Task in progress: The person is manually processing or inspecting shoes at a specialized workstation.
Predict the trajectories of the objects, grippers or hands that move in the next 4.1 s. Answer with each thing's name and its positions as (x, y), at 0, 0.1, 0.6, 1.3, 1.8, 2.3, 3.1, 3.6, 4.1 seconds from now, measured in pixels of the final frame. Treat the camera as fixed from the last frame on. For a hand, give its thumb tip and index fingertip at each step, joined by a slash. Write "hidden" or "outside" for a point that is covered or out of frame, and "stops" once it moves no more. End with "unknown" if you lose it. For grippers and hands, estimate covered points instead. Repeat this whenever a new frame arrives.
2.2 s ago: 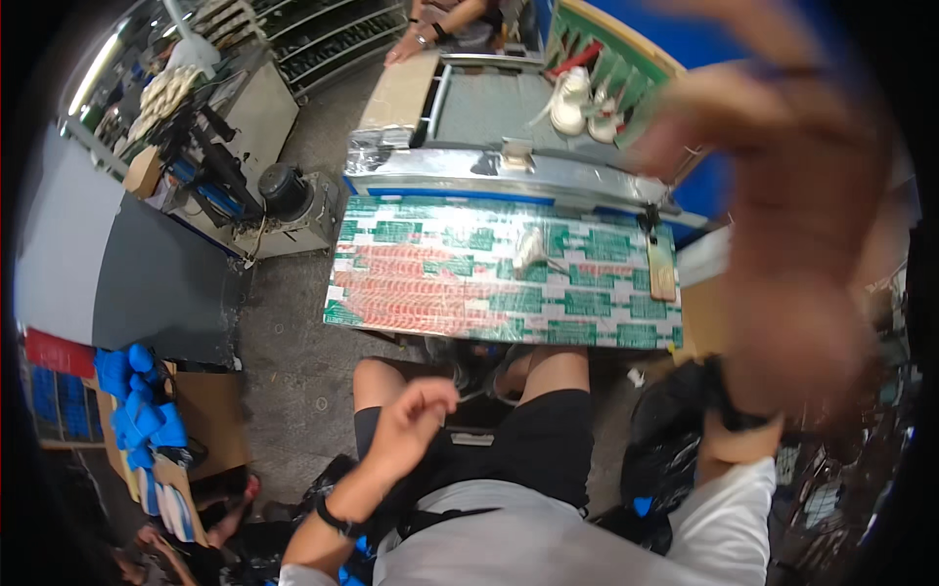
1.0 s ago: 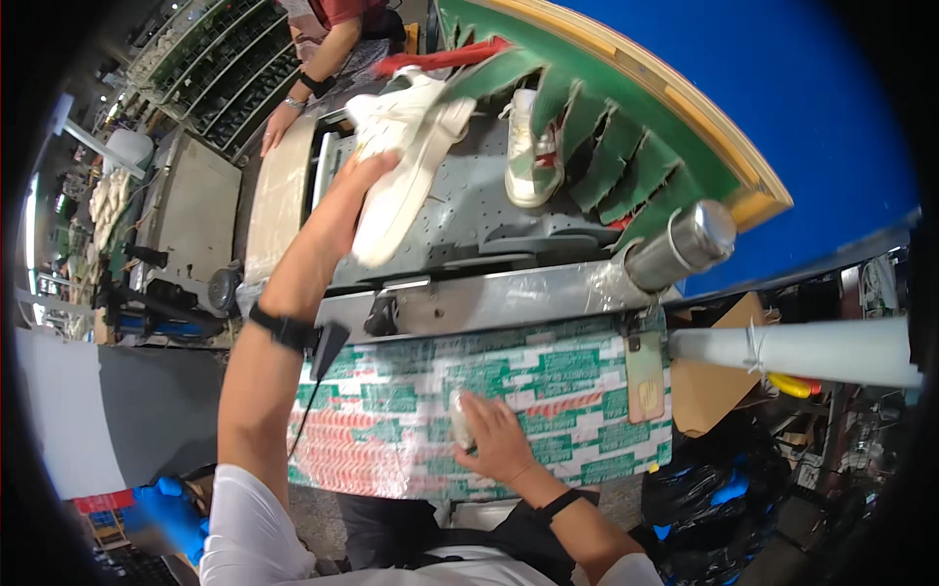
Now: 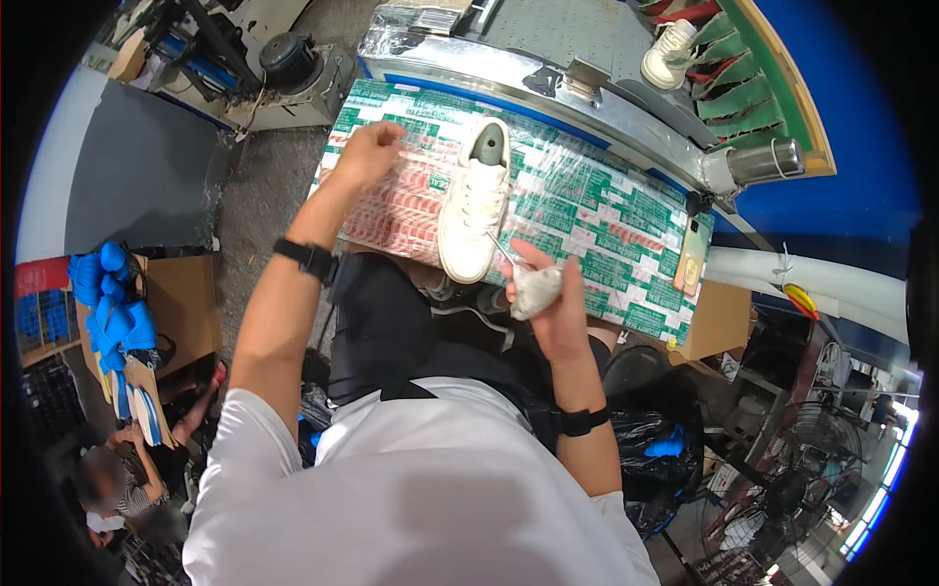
metal hook tool with white wrapped handle: (531, 286) (511, 255) (486, 245) (492, 257) (511, 288) (519, 342) (513, 266) (508, 293) (482, 274)
white sneaker with green last: (475, 201) (475, 201) (469, 199) (475, 210) stops
left hand: (400, 150)/(402, 131) (432, 141)/(437, 101) (495, 176)/(507, 136) (502, 181)/(506, 135) (503, 191)/(509, 149) (475, 180)/(475, 134) (505, 186)/(497, 134) unknown
right hand: (552, 259)/(519, 241) (509, 253)/(507, 225) (455, 248)/(485, 201) (473, 256)/(509, 199) (493, 294)/(525, 237) (501, 347)/(528, 279) (493, 270)/(519, 219) (482, 292)/(513, 234) (465, 280)/(486, 224)

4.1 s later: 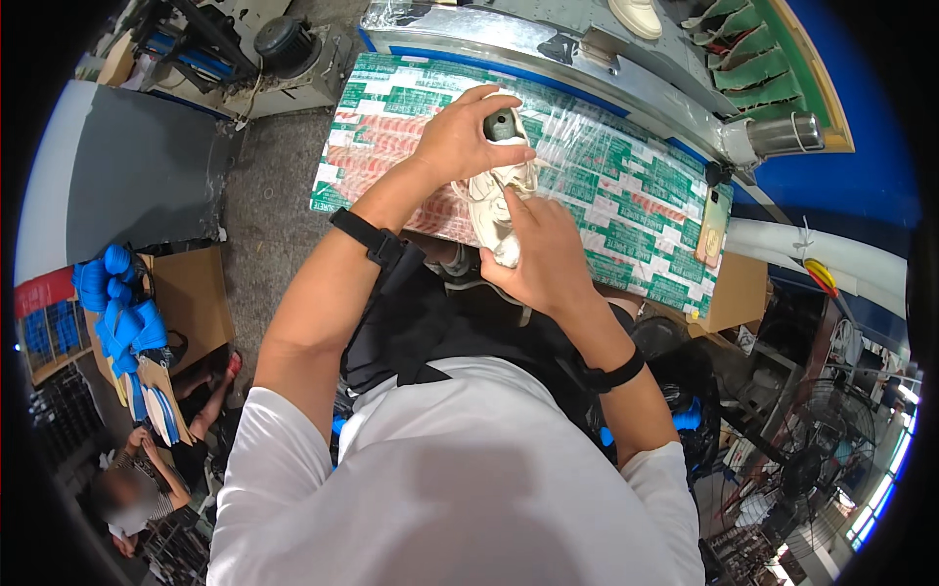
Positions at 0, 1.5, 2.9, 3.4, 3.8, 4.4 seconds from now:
metal hook tool with white wrapped handle: (506, 246) (590, 222) (582, 235) (589, 223) (582, 237) (502, 225)
white sneaker with green last: (502, 183) (429, 173) outside hidden hidden hidden
white sneaker with green last: (635, 16) (635, 16) outside (503, 161) (508, 188) (515, 167)
left hand: (531, 159)/(518, 104) (421, 169)/(414, 159) outside (508, 158)/(464, 119) (435, 152)/(428, 137) (528, 159)/(533, 121)
right hand: (489, 253)/(510, 193) (581, 223)/(601, 204) (570, 236)/(587, 220) (576, 224)/(596, 205) (554, 238)/(591, 197) (458, 246)/(481, 193)

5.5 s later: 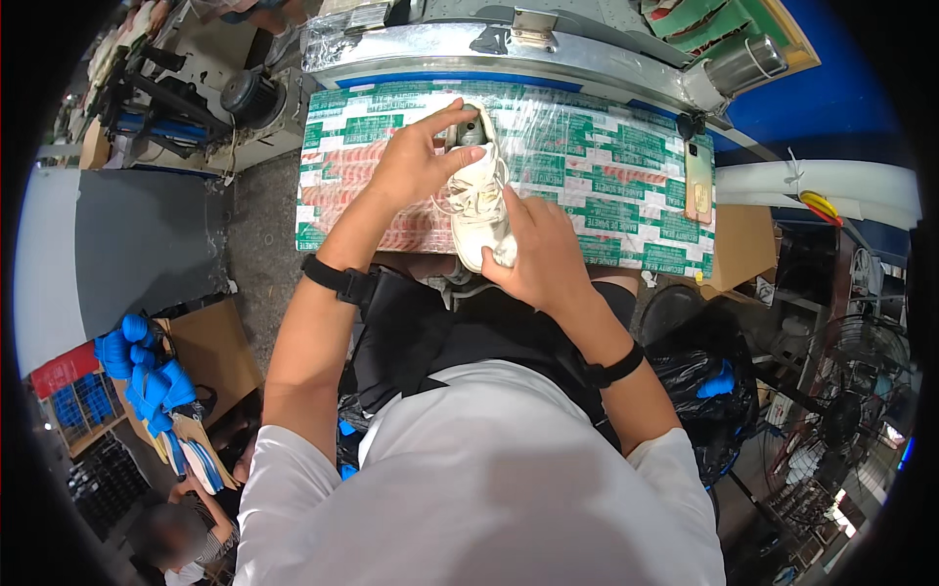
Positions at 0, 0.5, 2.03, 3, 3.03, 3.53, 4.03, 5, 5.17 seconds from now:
metal hook tool with white wrapped handle: (505, 248) (518, 242) (496, 232) (565, 214) (564, 214) (560, 216) (560, 207) (564, 198) (571, 195)
white sneaker with green last: (477, 190) (476, 192) (471, 185) outside outside outside outside hidden hidden
white sneaker with green last: hidden hidden outside outside outside outside outside (428, 65) (450, 159)
left hand: (480, 152)/(474, 113) (481, 154)/(475, 113) (481, 176)/(432, 137) outside outside (623, 9)/outside outside (346, 121)/(358, 116) (417, 205)/(426, 198)
right hand: (487, 251)/(511, 191) (492, 245)/(516, 189) (486, 235)/(510, 191) (555, 214)/(565, 190) (554, 214)/(564, 190) (547, 216)/(558, 196) (547, 206)/(559, 188) (552, 195)/(566, 182) (556, 192)/(571, 176)

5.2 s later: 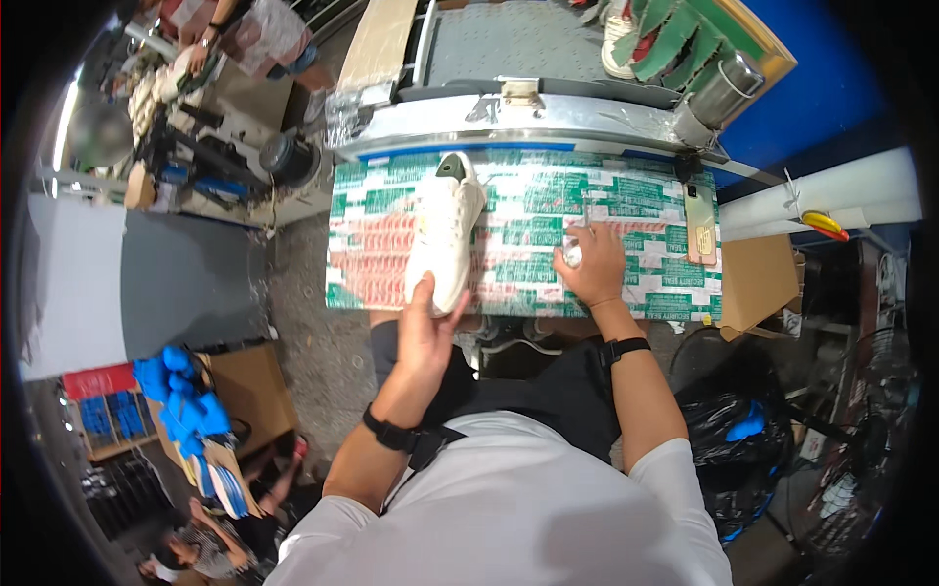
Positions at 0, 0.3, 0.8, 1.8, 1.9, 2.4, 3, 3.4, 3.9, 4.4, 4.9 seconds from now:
metal hook tool with white wrapped handle: (572, 252) (565, 284) (477, 320) (511, 307) (509, 298) (501, 304) (498, 299) (515, 357) (508, 315) (527, 330) (504, 340)
white sneaker with green last: (445, 231) (459, 267) (459, 267) (463, 272) (464, 272) (466, 271) (461, 267) (464, 272) stops
left hand: (423, 272)/(436, 264) (462, 321)/(463, 329) (417, 216)/(417, 194) (476, 244)/(479, 199) (478, 238)/(477, 196) (470, 234)/(470, 197) (449, 232)/(452, 192) (458, 232)/(459, 194) (481, 233)/(477, 193) stops
right hand: (558, 250)/(570, 233) (572, 266)/(569, 243) (468, 320)/(466, 257) (481, 323)/(496, 269) (491, 305)/(506, 249) (483, 316)/(493, 254) (475, 311)/(485, 251) (498, 357)/(509, 292) (488, 323)/(501, 264) (505, 338)/(515, 282) (490, 346)/(502, 286)

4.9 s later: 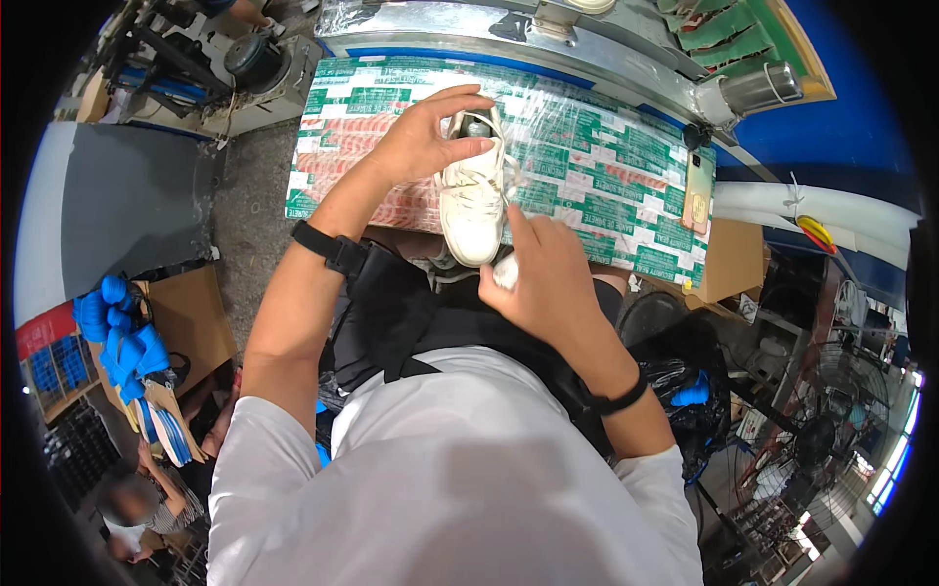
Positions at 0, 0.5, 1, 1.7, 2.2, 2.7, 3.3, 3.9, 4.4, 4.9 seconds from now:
metal hook tool with white wrapped handle: (506, 267) (478, 246) (439, 267) (438, 248) (555, 208) (543, 210) (549, 196) (489, 234) (439, 230) (509, 225)
white sneaker with green last: (472, 186) (474, 182) (478, 178) (412, 169) outside outside outside hidden hidden hidden
white sneaker with green last: (591, 6) (591, 6) (591, 6) (591, 6) (591, 6) outside (480, 106) (481, 165) (486, 159) (484, 171)
left hand: (490, 147)/(492, 105) (499, 148)/(499, 104) (498, 152)/(497, 107) (411, 152)/(381, 134) outside outside (478, 126)/(437, 88) (476, 129)/(466, 91) (495, 135)/(494, 86) (502, 141)/(486, 86)
right hand: (488, 272)/(514, 206) (464, 252)/(480, 185) (422, 271)/(433, 212) (427, 249)/(435, 198) (536, 202)/(553, 177) (529, 205)/(545, 186) (537, 195)/(556, 169) (474, 238)/(494, 166) (415, 254)/(421, 201) (485, 223)/(514, 161)

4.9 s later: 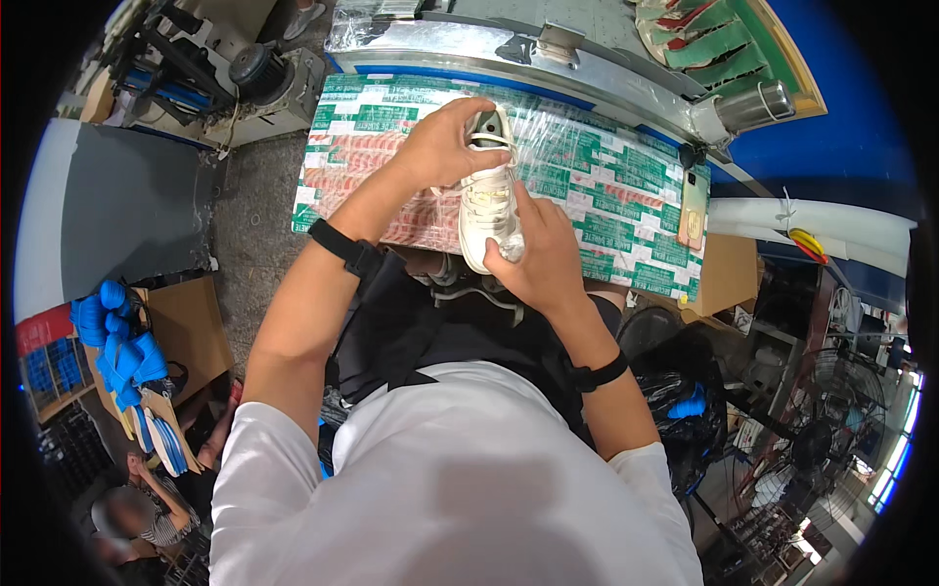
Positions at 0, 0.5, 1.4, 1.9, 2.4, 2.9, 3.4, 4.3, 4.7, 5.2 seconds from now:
metal hook tool with white wrapped handle: (512, 243) (553, 309) (533, 245) (519, 245) (535, 245) (512, 250) (490, 243) (484, 244) (479, 233) (479, 260)
white sneaker with green last: (489, 190) (489, 192) (489, 190) (490, 191) (488, 190) (489, 188) (487, 178) stops
right hand: (489, 241)/(517, 181) (529, 308)/(552, 246) (502, 247)/(531, 192) (496, 248)/(522, 194) (504, 252)/(529, 199) (500, 254)/(522, 196) (470, 250)/(491, 188) (466, 251)/(487, 193) (465, 242)/(481, 193) (462, 268)/(472, 210)

